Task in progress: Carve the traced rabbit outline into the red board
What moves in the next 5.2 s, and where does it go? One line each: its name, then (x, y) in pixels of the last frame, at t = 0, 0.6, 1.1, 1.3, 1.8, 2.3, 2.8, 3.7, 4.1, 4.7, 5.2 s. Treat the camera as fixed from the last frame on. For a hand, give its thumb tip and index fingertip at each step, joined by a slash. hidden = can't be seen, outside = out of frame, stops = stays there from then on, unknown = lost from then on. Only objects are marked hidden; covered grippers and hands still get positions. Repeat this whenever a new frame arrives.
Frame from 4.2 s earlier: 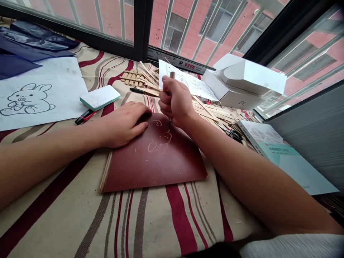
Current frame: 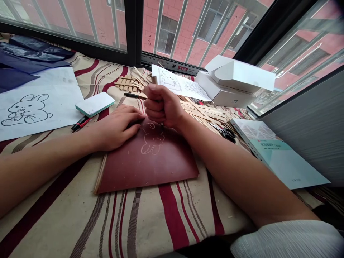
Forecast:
red board with rabbit outline: (147, 157) (147, 157) (149, 154) (150, 162) (152, 167) stops
wooden-handled carving knife: (159, 102) (161, 106) (170, 109) (179, 117) (177, 119) (177, 120) (176, 122) (175, 121) (174, 120) (169, 127) (166, 126)
left hand: (142, 127)/(144, 123) (135, 127)/(130, 121) (142, 135)/(140, 120) (149, 147)/(148, 128) (147, 149)/(152, 133) (147, 149)/(153, 136) (148, 148)/(155, 136) (149, 148)/(152, 139) stops
right hand: (143, 81)/(158, 99) (156, 110)/(164, 111) (164, 115)/(172, 120) (171, 120)/(183, 126) (166, 77)/(176, 115) (158, 98)/(178, 120) (154, 87)/(179, 125) (152, 87)/(174, 122) (156, 84)/(171, 118) (141, 119)/(168, 134) (140, 109)/(162, 132)

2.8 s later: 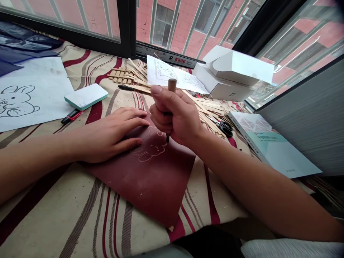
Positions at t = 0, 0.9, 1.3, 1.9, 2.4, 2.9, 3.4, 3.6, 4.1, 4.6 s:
wooden-handled carving knife: (170, 110) (169, 110) (169, 109) (163, 116) (160, 116) (160, 113) (163, 116) (160, 114) (175, 114) (174, 110)
right hand: (144, 68)/(174, 114) (143, 70)/(169, 112) (148, 68)/(166, 109) (132, 107)/(162, 124) (131, 96)/(156, 122) (135, 101)/(157, 121) (135, 109)/(164, 123) (134, 94)/(154, 119) (160, 70)/(177, 103) (148, 79)/(174, 110)

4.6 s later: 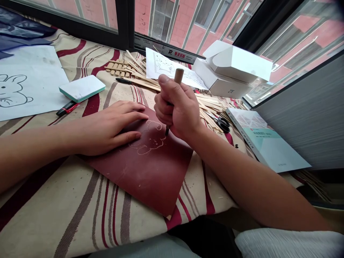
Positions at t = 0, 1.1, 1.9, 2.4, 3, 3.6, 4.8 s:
wooden-handled carving knife: (173, 102) (169, 102) (159, 108) (167, 102) (162, 103) (173, 100) (166, 102)
right hand: (148, 68)/(173, 102) (145, 74)/(164, 103) (132, 88)/(161, 111) (149, 82)/(161, 104) (137, 74)/(158, 104) (148, 65)/(173, 100) (138, 76)/(158, 108)

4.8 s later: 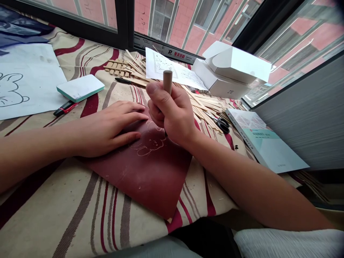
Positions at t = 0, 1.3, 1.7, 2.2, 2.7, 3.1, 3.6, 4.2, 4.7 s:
wooden-handled carving knife: (167, 103) (162, 101) (163, 108) (161, 104) (180, 100) (174, 105) (188, 103) (184, 95) (206, 145)
left hand: (142, 136)/(149, 125) (141, 134)/(147, 125) (140, 133)/(147, 123) (141, 132)/(147, 125) (140, 135)/(149, 124) (141, 134)/(148, 126) (142, 131)/(148, 120) (142, 125)/(146, 119) (142, 128)/(150, 120)
right hand: (139, 76)/(159, 109) (135, 74)/(156, 107) (132, 112)/(161, 119) (130, 80)/(154, 111) (159, 65)/(179, 100) (152, 61)/(171, 107) (169, 56)/(182, 108) (179, 59)/(180, 103) (212, 165)/(192, 150)

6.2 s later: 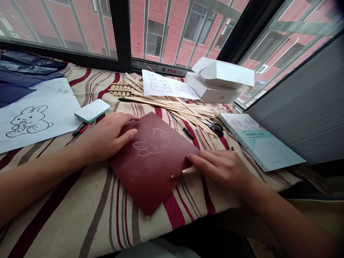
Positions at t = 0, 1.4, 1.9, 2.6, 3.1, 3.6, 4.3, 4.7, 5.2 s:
red board with rabbit outline: (151, 156) (153, 147) (153, 147) (153, 147) (153, 147) (153, 147) (154, 149) (155, 153) (154, 153)
wooden-handled carving knife: (193, 168) (184, 138) (182, 136) (182, 136) (184, 137) (178, 131) (181, 116) (183, 97) (173, 111)
left hand: (137, 131)/(138, 121) (139, 136)/(138, 124) (138, 136)/(132, 128) (137, 136)/(130, 130) (138, 137)/(131, 130) (139, 137)/(131, 130) (141, 137)/(134, 129) stops
right hand: (197, 161)/(189, 158) (182, 139)/(172, 134) (185, 139)/(179, 141) (186, 138)/(175, 134) (191, 142)/(174, 134) (183, 133)/(171, 128) (185, 119)/(182, 117) (182, 82)/(182, 90) (165, 86)/(170, 99)

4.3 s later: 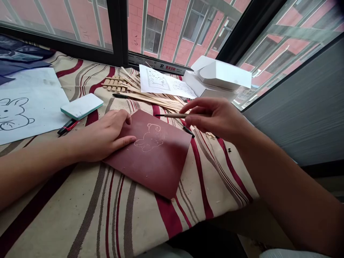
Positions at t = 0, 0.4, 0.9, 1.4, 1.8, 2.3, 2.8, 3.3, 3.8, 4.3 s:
wooden-handled carving knife: (180, 115) (184, 94) (172, 109) (171, 113) (174, 112) (172, 112) (165, 115) (169, 112) (163, 115) (160, 118)
right hand: (184, 119)/(181, 117) (183, 78)/(183, 87) (165, 81)/(169, 96) (167, 79)/(170, 101) (165, 80)/(172, 102) (163, 86)/(171, 103) (148, 100)/(163, 112) (160, 86)/(163, 107) (141, 102)/(159, 115) (140, 107)/(160, 119)

